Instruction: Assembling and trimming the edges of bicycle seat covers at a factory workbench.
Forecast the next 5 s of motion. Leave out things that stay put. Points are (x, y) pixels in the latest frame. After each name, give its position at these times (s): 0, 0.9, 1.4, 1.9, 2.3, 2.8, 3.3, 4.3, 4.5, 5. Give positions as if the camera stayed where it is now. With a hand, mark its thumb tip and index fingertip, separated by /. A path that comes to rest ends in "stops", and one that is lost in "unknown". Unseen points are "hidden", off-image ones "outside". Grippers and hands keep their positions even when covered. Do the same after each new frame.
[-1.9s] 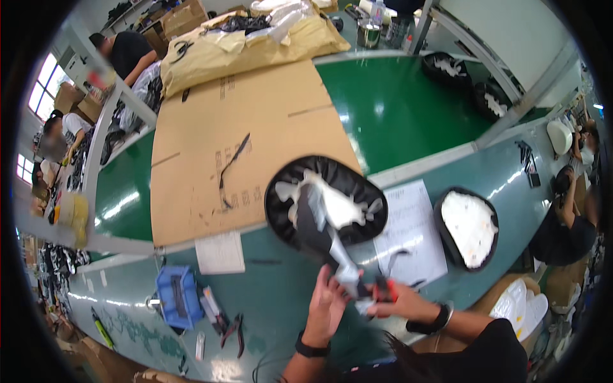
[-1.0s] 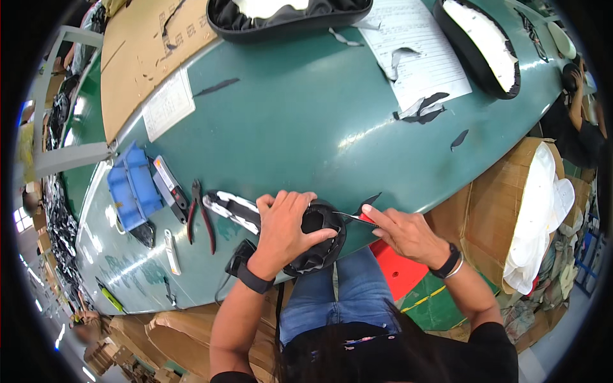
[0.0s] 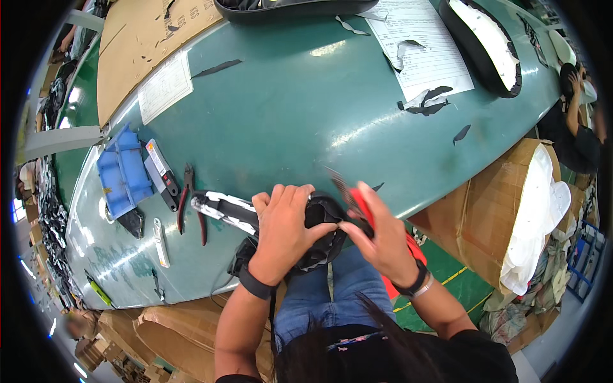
red utility knife: (352, 198) (355, 187) (354, 213) (353, 253) (356, 232) (351, 259) (369, 214) (455, 122) (459, 69) (400, 20)
narrow black and white bicycle saddle: (302, 230) (312, 216) (328, 213) (331, 207) (307, 204) (310, 233) (320, 257) (120, 84) (66, 100) (66, 100)
wide black saddle with white base: (292, 7) (292, 7) (292, 7) (292, 7) (292, 7) (292, 7) (292, 7) (292, 7) (292, 7) (303, 45)
left hand: (331, 225)/(315, 190) (341, 210)/(339, 200) (336, 213)/(332, 206) (312, 214)/(308, 209) (290, 198)/(275, 166) (297, 231)/(284, 219) (309, 257)/(286, 248) (106, 94)/(121, 84) (94, 101)/(103, 99) (218, 48)/(217, 45)
right hand: (349, 224)/(360, 184) (356, 218)/(358, 177) (372, 239)/(363, 208) (346, 277)/(364, 246) (362, 254)/(368, 224) (348, 277)/(359, 244) (348, 245)/(382, 203) (455, 148)/(456, 115) (452, 92)/(452, 69) (392, 34)/(395, 25)

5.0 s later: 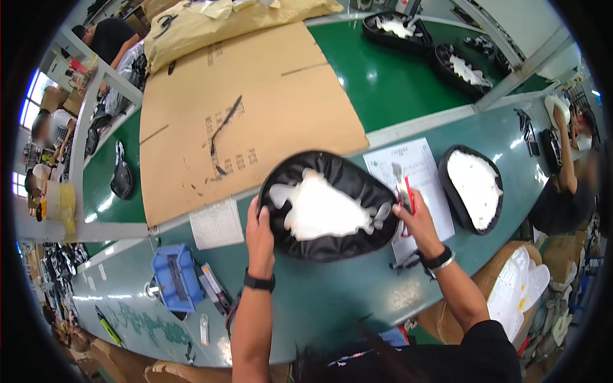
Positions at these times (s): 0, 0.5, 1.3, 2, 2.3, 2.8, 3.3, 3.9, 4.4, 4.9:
red utility knife: (404, 191) (389, 297) (386, 309) (386, 301) (390, 304) (388, 310) (378, 304) (371, 341) (371, 340) (378, 317)
wide black saddle with white base: (328, 206) (333, 334) (327, 339) (332, 334) (332, 338) (330, 340) (317, 334) (313, 343) (310, 353) (315, 337)
left hand: (265, 209)/(261, 197) (322, 321)/(314, 320) (342, 308)/(338, 310) (354, 309)/(349, 307) (348, 316)/(337, 316) (364, 315)/(349, 322) (365, 303)/(361, 302) (368, 317)/(356, 316) (338, 302)/(343, 308) (296, 293)/(283, 276)
right hand: (395, 208)/(400, 193) (388, 310)/(391, 291) (400, 318)/(376, 305) (399, 310)/(374, 299) (404, 312)/(380, 302) (399, 326)/(389, 308) (386, 321)/(383, 301) (366, 353)/(382, 334) (365, 354)/(380, 335) (362, 328)/(385, 308)

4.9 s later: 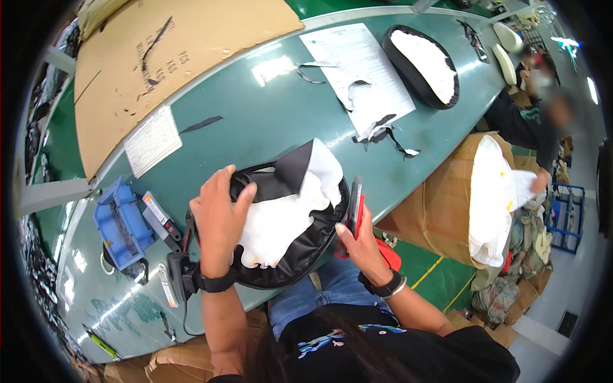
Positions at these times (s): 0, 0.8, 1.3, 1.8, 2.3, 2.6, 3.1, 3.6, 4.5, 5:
red utility knife: (356, 208) (337, 189) (328, 201) (368, 207) (360, 203) (362, 200) (359, 194) (375, 213) (365, 216) (354, 208)
wide black saddle with white base: (283, 225) (315, 249) (316, 247) (310, 249) (311, 247) (306, 245) (306, 244) (291, 246) (287, 239) (307, 251)
left hand: (247, 186)/(228, 167) (294, 214)/(284, 208) (304, 220)/(295, 227) (294, 271)/(278, 277) (331, 229)/(316, 234) (307, 247)/(298, 242) (330, 216)/(310, 225) (301, 252)/(277, 255) (345, 211)/(333, 211) (293, 202)/(279, 212)
right hand: (342, 225)/(361, 197) (340, 208)/(335, 182) (344, 210)/(311, 198) (386, 220)/(350, 206) (378, 212)/(346, 202) (377, 212)/(348, 200) (369, 205)/(341, 190) (380, 225)/(356, 206) (371, 233)/(363, 203) (372, 223)/(354, 202)

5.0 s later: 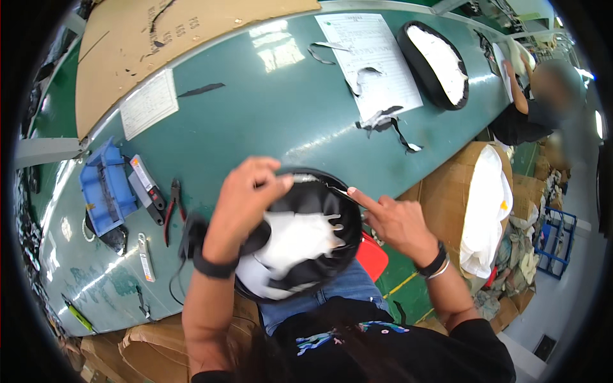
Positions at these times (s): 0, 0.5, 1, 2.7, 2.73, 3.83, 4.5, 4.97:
red utility knife: (351, 195) (336, 172) (351, 182) (345, 173) (345, 173) (352, 196) (352, 242) (354, 175)
wide black saddle with white base: (297, 235) (303, 229) (301, 224) (298, 219) (298, 219) (273, 199) (270, 210) (289, 215)
strip of black cover fabric: hidden hidden hidden hidden hidden (269, 196) (244, 184) (261, 300)
left hand: (288, 179)/(271, 189) (301, 198)/(289, 204) (284, 220)/(267, 229) (307, 185)/(298, 184) (308, 183)/(298, 181) (258, 195)/(246, 196) (189, 145)/(198, 165) (251, 328)/(245, 328)
right hand: (368, 215)/(352, 189) (353, 180)/(315, 170) (370, 196)/(330, 181) (365, 188)/(341, 163) (365, 188)/(340, 162) (363, 220)/(352, 184) (354, 266)/(360, 233) (336, 197)/(353, 169)

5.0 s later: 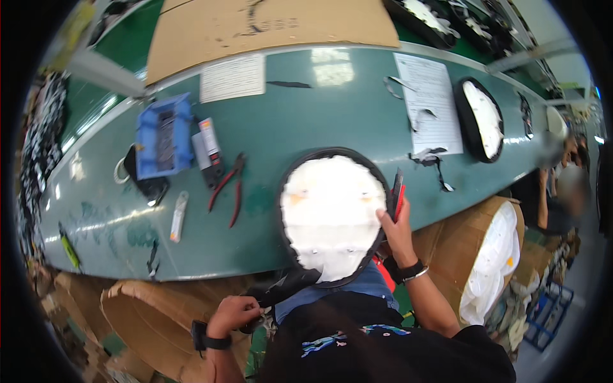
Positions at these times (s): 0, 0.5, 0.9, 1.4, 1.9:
red utility knife: (397, 196) (343, 165) (430, 44) (431, 43) (383, 173)
wide black saddle with white base: (333, 216) (187, 284) hidden hidden hidden
wide black saddle with white base: (422, 19) (422, 19) (422, 19) (418, 18) (350, 221)
left hand: (262, 312)/(254, 311) (232, 332)/(209, 323) (177, 303)/(181, 294) (242, 193)/(245, 187) (284, 213)/(273, 205)
right hand: (379, 211)/(397, 191) (327, 190)/(334, 157) (420, 45)/(422, 42) (424, 45)/(419, 45) (379, 189)/(378, 171)

